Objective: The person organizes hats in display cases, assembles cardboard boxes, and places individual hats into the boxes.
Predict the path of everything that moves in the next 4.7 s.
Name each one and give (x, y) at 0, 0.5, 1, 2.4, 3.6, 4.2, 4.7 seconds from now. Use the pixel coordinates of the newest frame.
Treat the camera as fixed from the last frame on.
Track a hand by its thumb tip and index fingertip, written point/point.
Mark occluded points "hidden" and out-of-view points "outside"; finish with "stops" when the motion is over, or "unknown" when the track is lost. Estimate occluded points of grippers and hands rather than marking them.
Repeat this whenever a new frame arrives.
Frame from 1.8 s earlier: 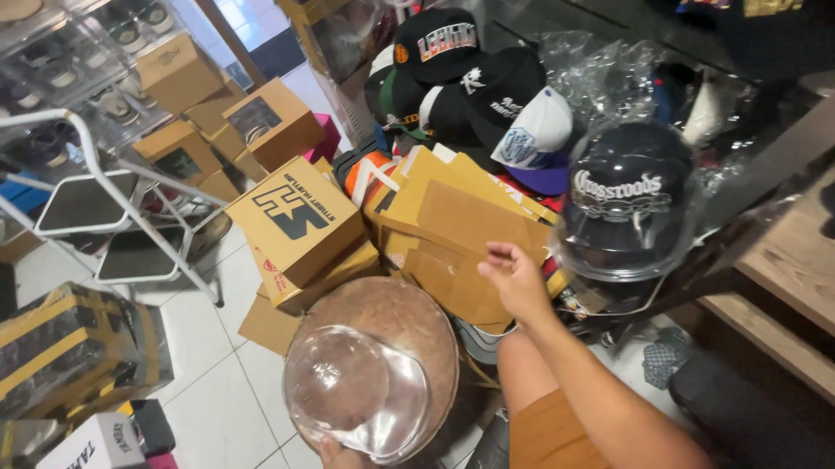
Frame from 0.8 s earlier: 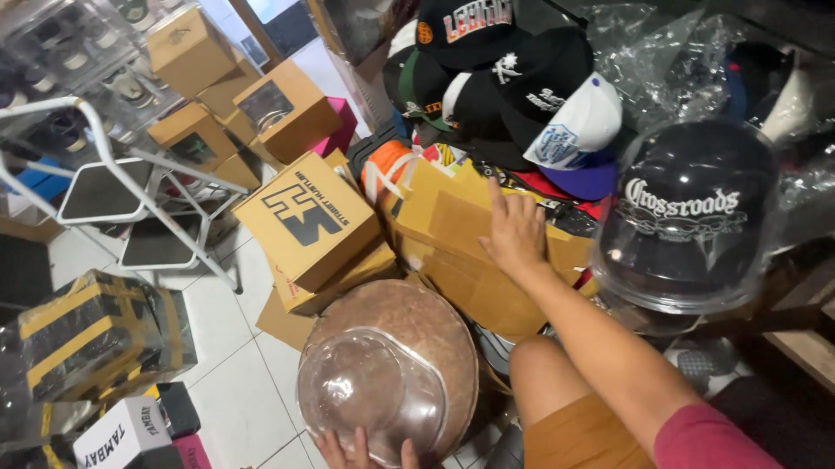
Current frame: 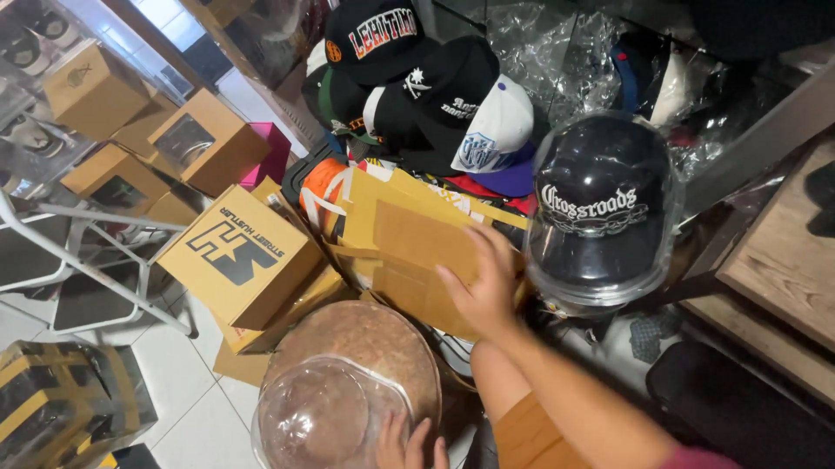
black Crossroads cap in clear case: (601, 211) (609, 208) (479, 266) (422, 391) outside outside outside
empty clear plastic cap case: (331, 417) (323, 364) stops
left hand: (443, 440)/(428, 423) (464, 453)/(457, 435) (400, 445)/(391, 416) outside outside outside outside
right hand: (442, 269)/(464, 228) (635, 256)/(633, 255) (515, 374)/(543, 339) (501, 371)/(486, 353) (346, 441)/(338, 448) (335, 429)/(325, 421) (389, 382)/(387, 373)

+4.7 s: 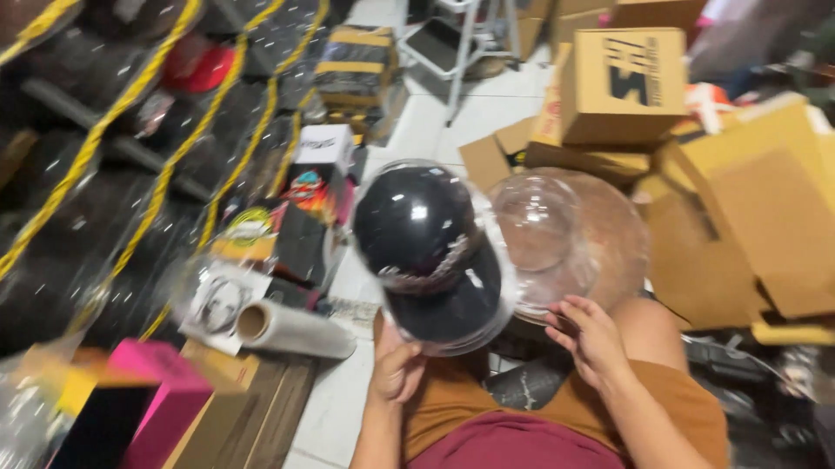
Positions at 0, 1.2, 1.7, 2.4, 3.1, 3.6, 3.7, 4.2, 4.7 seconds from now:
black Crossroads cap in clear case: (428, 257) outside outside outside outside outside hidden hidden hidden
empty clear plastic cap case: (541, 241) (541, 241) (541, 241) (543, 261) (555, 263) (586, 264) (584, 266) (548, 269) (454, 261)
left hand: (423, 352)/(408, 291) (747, 362)/(759, 314) (515, 346)/(520, 328) (519, 312)/(493, 289) (513, 297)/(502, 284) (532, 314)/(514, 284) (525, 320)/(520, 295) (497, 328)/(489, 297) (446, 329)/(431, 296)
right hand: (570, 306)/(566, 298) outside outside (588, 288)/(597, 281) (583, 301)/(598, 287) (634, 331)/(632, 307) (639, 327)/(634, 306) (636, 307)/(623, 300) (560, 272)/(549, 248)

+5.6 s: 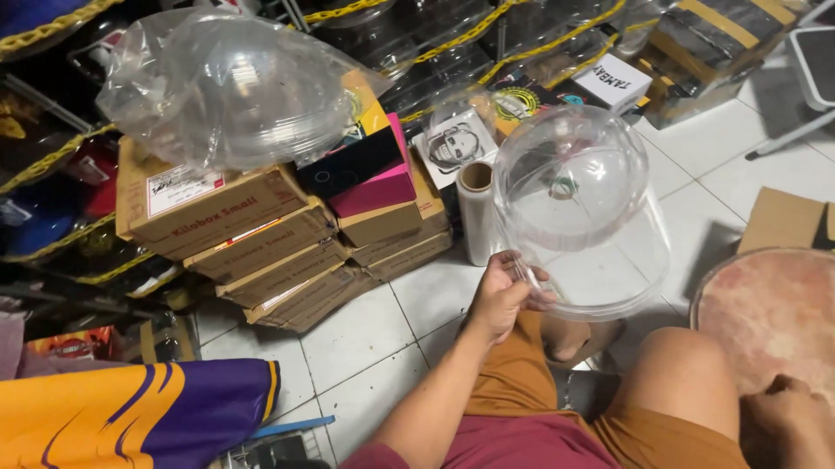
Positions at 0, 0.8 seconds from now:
empty clear plastic cap case: (578, 211) (523, 87)
round brown stool: (772, 332) (728, 282)
left hand: (529, 287)/(518, 255) (475, 276)/(461, 249)
right hand: (748, 403)/(774, 397) (586, 115)/(595, 103)

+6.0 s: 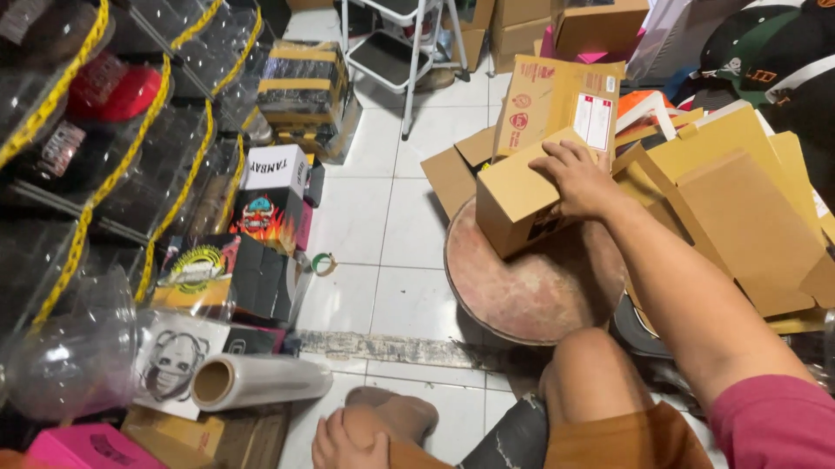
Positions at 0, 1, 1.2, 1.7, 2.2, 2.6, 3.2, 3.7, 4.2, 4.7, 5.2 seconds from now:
Street Hustler cardboard box: (528, 193) (540, 165) (515, 159) (481, 166) (472, 166) (478, 166) (497, 218) (502, 227) (504, 234) (510, 231) (511, 241)
round brown stool: (535, 267) (519, 251) (495, 247) (483, 231) stops
left hand: (376, 436)/(338, 408) (447, 258)/(441, 265) (425, 253)/(419, 260) (461, 231)/(417, 196) (462, 227)/(447, 187) (465, 220)/(441, 196) (457, 274)/(432, 262) (468, 274)/(473, 278) (458, 294)/(478, 279) (461, 289)/(476, 277) (459, 297)/(471, 277)
right hand: (551, 213)/(536, 163) (546, 196)/(539, 142) (522, 191)/(512, 137) (495, 192)/(485, 143) (489, 176)/(482, 133) (488, 186)/(480, 126) (546, 217)/(537, 200) (560, 214)/(535, 223) (561, 214)/(540, 219) (574, 202)/(535, 212) (563, 205)/(526, 218)

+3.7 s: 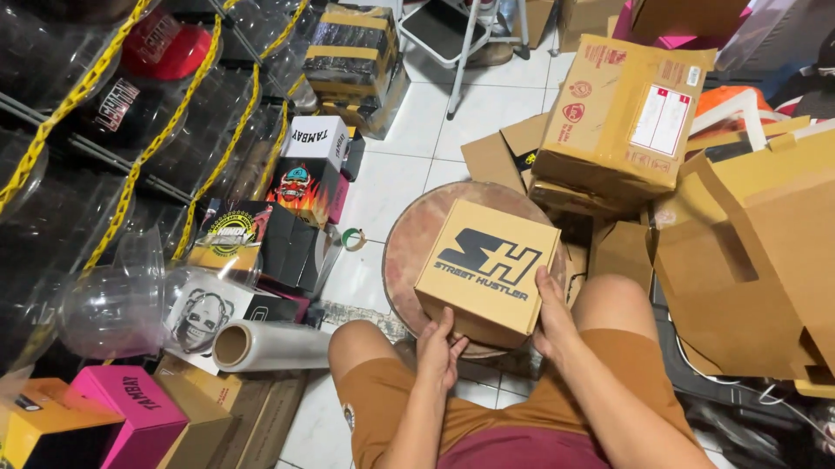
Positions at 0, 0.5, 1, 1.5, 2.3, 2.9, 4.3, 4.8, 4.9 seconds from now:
Street Hustler cardboard box: (488, 270) (492, 277) (496, 276) (482, 291) (470, 276) (462, 266) (468, 277) (427, 273) (425, 267)
white cap with black brim: hidden hidden hidden hidden (474, 286) (477, 285) (585, 241) (560, 235) (552, 246)
left hand: (445, 312)/(453, 315) (432, 329)/(458, 317) (433, 327)/(453, 316) (411, 341)/(429, 323) (437, 228)/(432, 221) (482, 264)/(444, 256) (414, 233)/(400, 237) (380, 262)/(368, 258) (377, 261)/(366, 257)
right hand: (545, 270)/(523, 272) (553, 267)/(536, 266) (569, 258)/(529, 259) (547, 262)/(513, 265) (517, 269)/(520, 266) (512, 275)/(522, 281) (624, 285)/(626, 255) (578, 266)/(588, 258) (568, 279)/(592, 272)

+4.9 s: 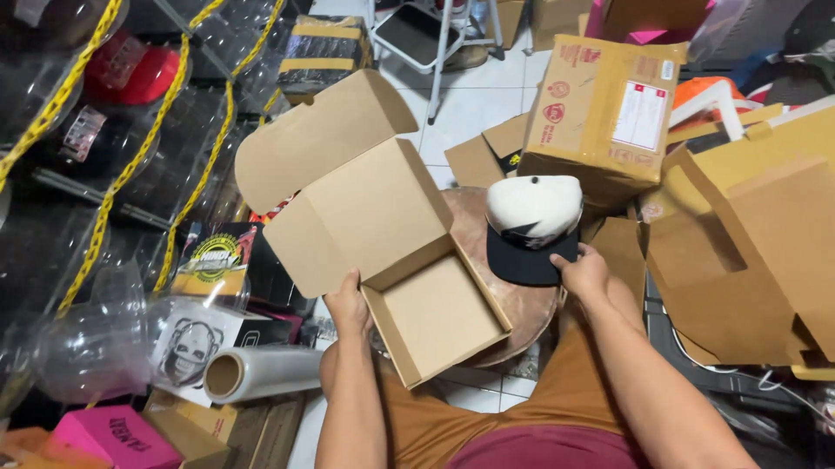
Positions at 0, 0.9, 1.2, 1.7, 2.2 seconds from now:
Street Hustler cardboard box: (404, 267) (413, 273) (416, 274) (413, 280) (439, 326)
white cap with black brim: (532, 228) (516, 240) (512, 223) stops
left hand: (353, 268)/(340, 265) (351, 267)/(342, 261) (354, 268)/(346, 264) (289, 322)/(306, 269) (339, 325)/(366, 310)
right hand: (551, 259)/(574, 249) (525, 294)/(549, 268) (516, 260)/(522, 257) (449, 245)/(451, 189) (489, 268)/(470, 255)

